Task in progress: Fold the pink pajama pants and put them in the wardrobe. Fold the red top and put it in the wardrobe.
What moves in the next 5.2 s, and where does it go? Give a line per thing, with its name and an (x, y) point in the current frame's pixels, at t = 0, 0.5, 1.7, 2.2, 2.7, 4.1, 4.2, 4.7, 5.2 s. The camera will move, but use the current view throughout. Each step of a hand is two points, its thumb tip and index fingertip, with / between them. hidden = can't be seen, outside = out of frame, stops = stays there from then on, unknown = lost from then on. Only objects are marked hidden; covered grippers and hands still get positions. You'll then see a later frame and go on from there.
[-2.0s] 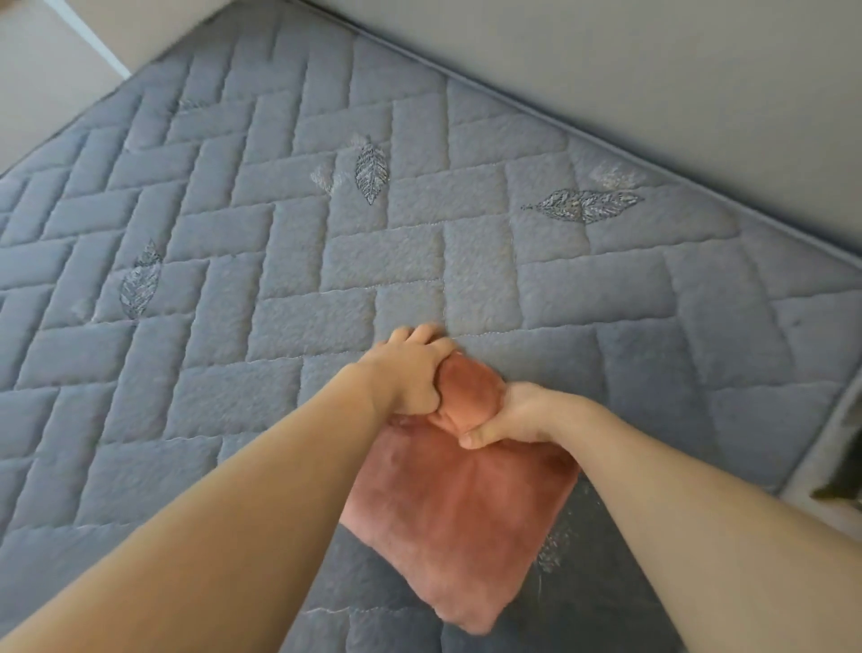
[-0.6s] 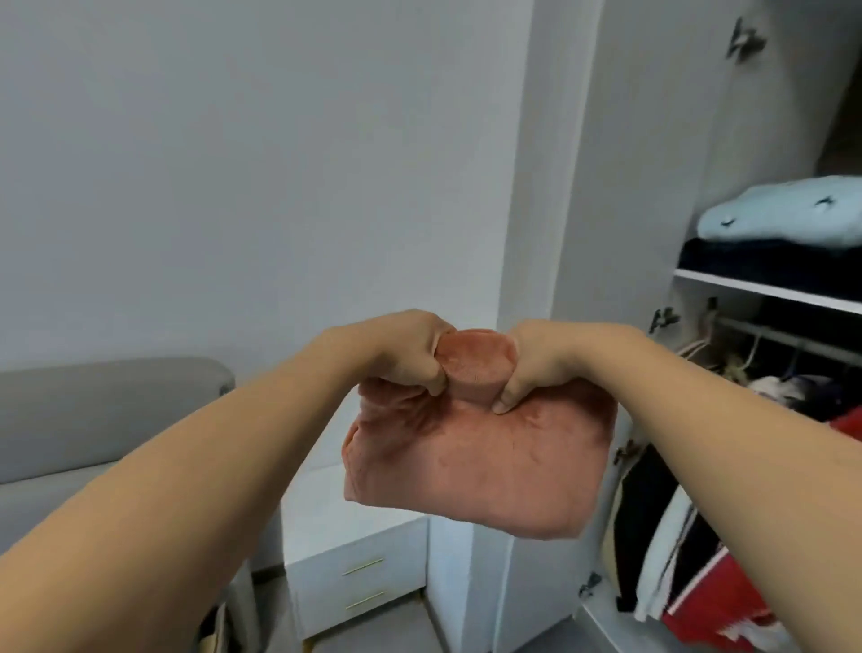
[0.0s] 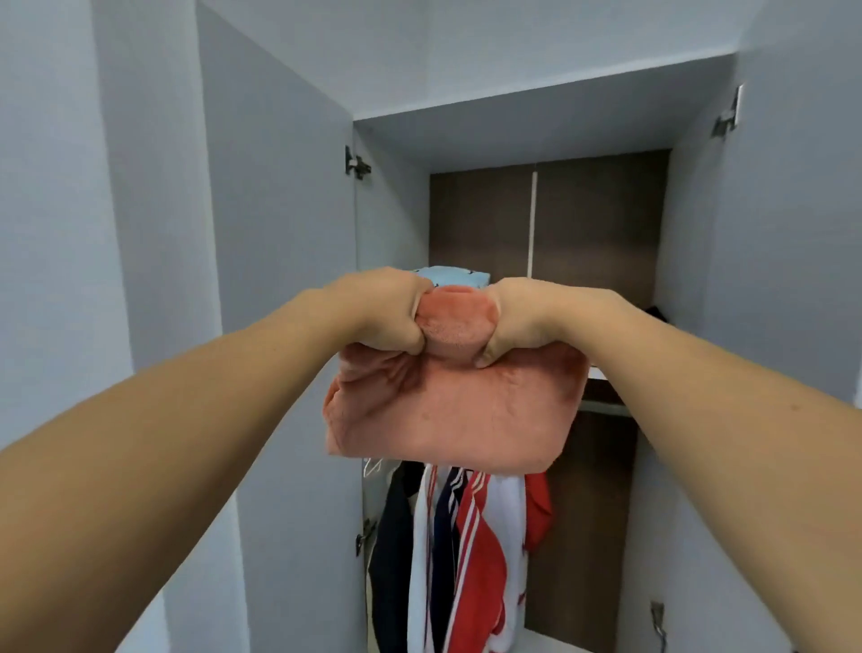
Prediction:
pink fleece pajama pants: (455, 390) (555, 287) (601, 294) (598, 295) (597, 291) (597, 291) hidden hidden hidden
left hand: (416, 344)/(421, 317) (523, 260)/(528, 239) (583, 314)/(592, 296) (583, 314)/(592, 296) (576, 291)/(585, 264) (289, 293)/(277, 248) (222, 307)/(207, 257) unknown
right hand: (471, 368)/(468, 332) (564, 269)/(578, 251) (625, 312)/(619, 289) (619, 310)/(618, 289) (611, 299)/(618, 268) (362, 317)/(362, 274) (312, 335)/(310, 287) outside unknown

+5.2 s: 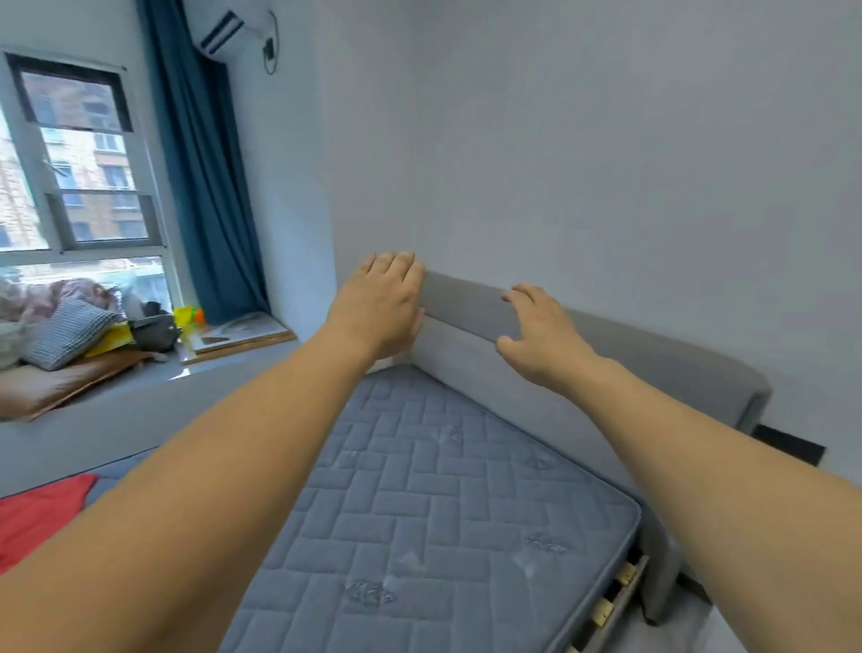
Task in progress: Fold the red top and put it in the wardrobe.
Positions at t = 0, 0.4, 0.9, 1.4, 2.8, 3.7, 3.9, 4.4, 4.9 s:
red polo shirt: (34, 518) (34, 518) (34, 518) (34, 518) (17, 608) outside (254, 651) (323, 609) (309, 588)
left hand: (419, 303)/(413, 260) (64, 388)/(50, 348) outside outside outside (336, 586)/(345, 588) (321, 578)/(316, 575) (286, 547)/(290, 540) (291, 565)/(271, 554)
right hand: (502, 334)/(506, 291) (168, 410)/(176, 367) (7, 563)/(9, 531) outside/(86, 625) (91, 647)/(91, 646) (352, 636)/(344, 641) (338, 616)/(338, 626) (392, 530)/(398, 533) (324, 555)/(334, 536)

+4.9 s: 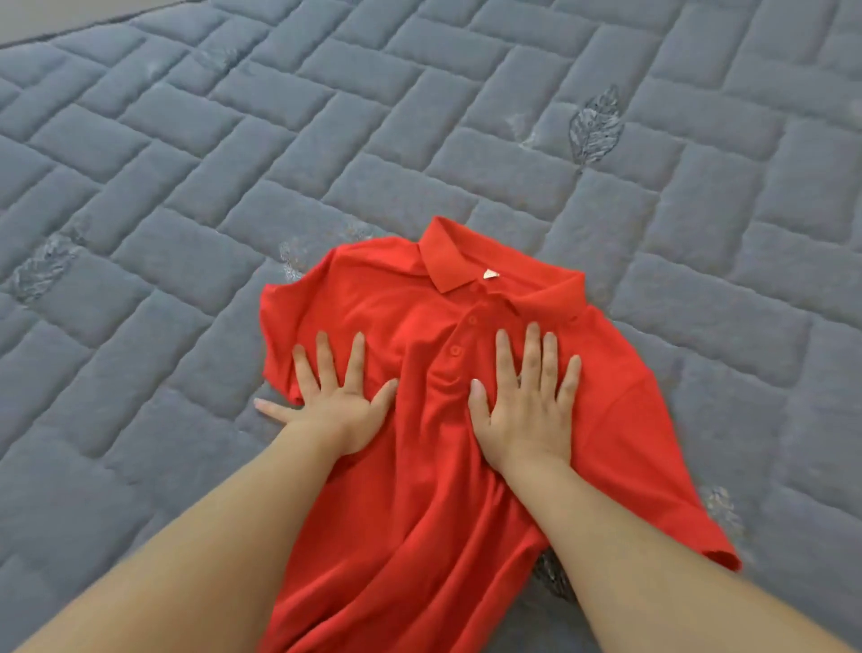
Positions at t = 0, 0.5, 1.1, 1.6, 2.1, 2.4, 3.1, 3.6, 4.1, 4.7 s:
red polo shirt: (431, 451) (405, 456) (406, 457) (378, 481) (362, 554) (385, 494) (433, 486) (424, 453) (424, 458) (428, 498)
left hand: (397, 379)/(358, 334) (295, 336)/(280, 287) (202, 545)/(197, 551) outside outside (405, 595)/(401, 522) (443, 326)/(430, 285) (419, 253)/(437, 238) (453, 257)/(463, 252) (405, 340)/(413, 314)
right hand: (479, 385)/(510, 338) (480, 385)/(507, 337) (468, 493)/(509, 443) (442, 616)/(471, 605) outside/(623, 635) (667, 517)/(667, 508) (523, 317)/(592, 297) (529, 318)/(597, 298) (557, 314)/(596, 288) (499, 381)/(503, 350)

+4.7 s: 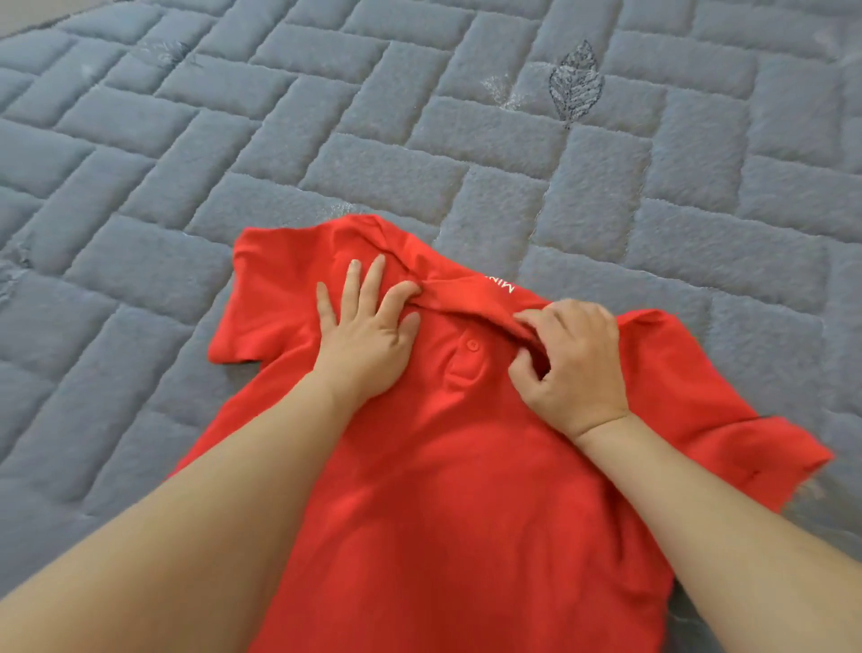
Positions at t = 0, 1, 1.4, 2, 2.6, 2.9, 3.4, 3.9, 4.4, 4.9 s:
red polo shirt: (458, 491) (364, 436) (392, 456) (434, 508) (433, 577) (435, 588) (402, 544) (386, 596) (440, 520) (506, 391)
left hand: (413, 321)/(416, 293) (284, 241)/(282, 210) (376, 335)/(368, 285) (362, 321)/(364, 307) (750, 585)/(720, 556) (579, 470)/(594, 476) outside outside (101, 464)/(70, 410) (441, 222)/(391, 204)
right hand: (525, 346)/(524, 313) (428, 331)/(432, 283) (441, 330)/(452, 273) (445, 332)/(441, 270) (740, 428)/(746, 434) (687, 314)/(683, 348) outside outside (407, 564)/(437, 560) (651, 302)/(651, 296)

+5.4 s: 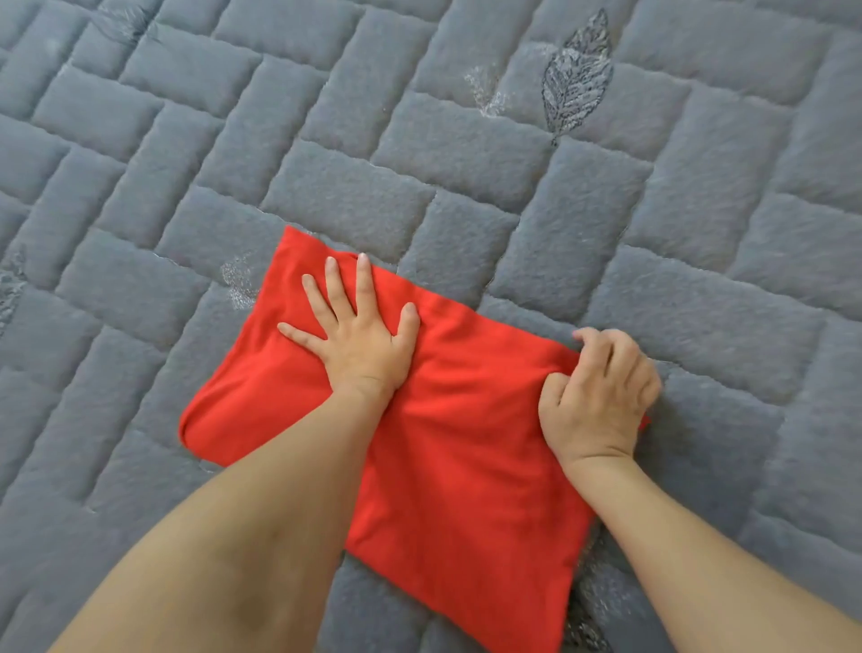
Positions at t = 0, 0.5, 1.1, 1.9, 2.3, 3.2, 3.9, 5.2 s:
red polo shirt: (438, 431) (413, 433) (415, 449) (432, 443) (405, 428) (425, 440) outside (326, 617)
left hand: (409, 304)/(360, 259) (406, 303)/(358, 256) (376, 400)/(352, 348) (244, 436)/(189, 400) (257, 422)/(190, 379) (244, 421)/(227, 403) unknown
right hand: (569, 376)/(583, 340) (452, 392)/(468, 330) (414, 425)/(398, 368) (415, 415)/(401, 350) (294, 353)/(285, 284) (329, 350)/(328, 331) unknown

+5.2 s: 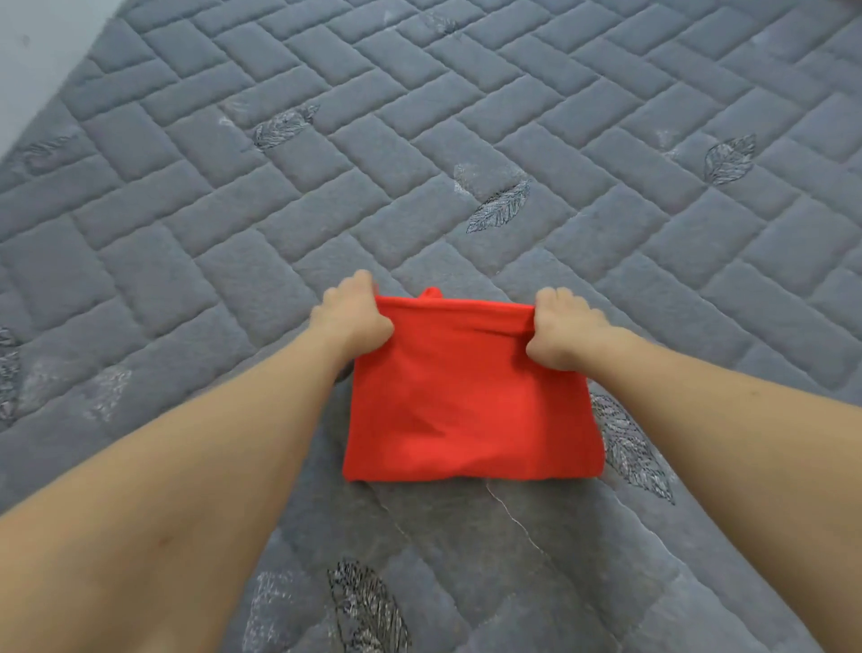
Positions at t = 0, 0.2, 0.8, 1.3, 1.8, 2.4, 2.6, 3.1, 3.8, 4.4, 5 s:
red polo shirt: (469, 390) (472, 397) (475, 408) (495, 397) hidden hidden hidden hidden hidden hidden hidden
left hand: (372, 322)/(372, 303) (420, 326)/(420, 303) (430, 323)/(422, 324) (467, 321)/(452, 333) unknown
right hand: (538, 339)/(544, 314) (518, 350)/(523, 322) (542, 341)/(541, 327) (554, 333)/(571, 349) unknown

